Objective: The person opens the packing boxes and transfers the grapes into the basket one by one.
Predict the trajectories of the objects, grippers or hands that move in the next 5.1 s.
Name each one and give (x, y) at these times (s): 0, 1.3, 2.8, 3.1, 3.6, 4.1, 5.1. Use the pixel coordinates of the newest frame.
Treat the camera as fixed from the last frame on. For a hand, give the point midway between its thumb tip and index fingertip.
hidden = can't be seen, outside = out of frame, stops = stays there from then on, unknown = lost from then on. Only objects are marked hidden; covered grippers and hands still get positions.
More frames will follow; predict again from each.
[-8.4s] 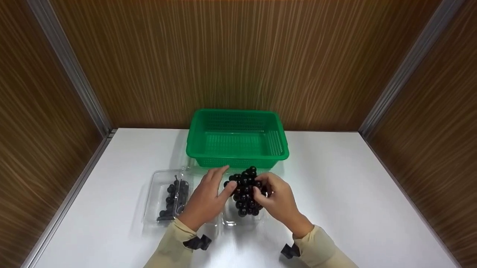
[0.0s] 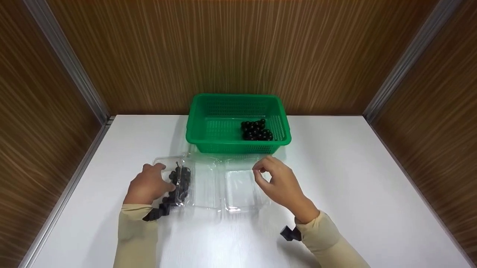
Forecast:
clear plastic clamshell box: (226, 185) (289, 185) (293, 186) stops
clear plastic clamshell box: (170, 183) (231, 185) (224, 185) (226, 184) stops
small bunch of dark grapes: (178, 185) (237, 188) (228, 186) (231, 185) stops
left hand: (174, 176) (236, 183) (229, 188) (233, 186) stops
right hand: (259, 170) (256, 174) (253, 193) (255, 192) stops

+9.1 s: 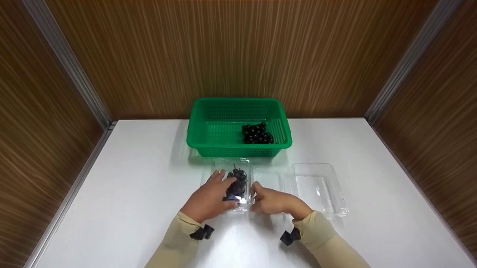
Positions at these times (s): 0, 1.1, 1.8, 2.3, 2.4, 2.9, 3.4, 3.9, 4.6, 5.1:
clear plastic clamshell box: (232, 185) (232, 186) (230, 186) (231, 185) (231, 185) (232, 185) (230, 185) (225, 184) (219, 186) (215, 186)
left hand: (240, 189) (241, 191) (239, 187) (237, 183) (237, 184) (241, 187) (237, 180) (224, 164) (206, 161) (195, 171)

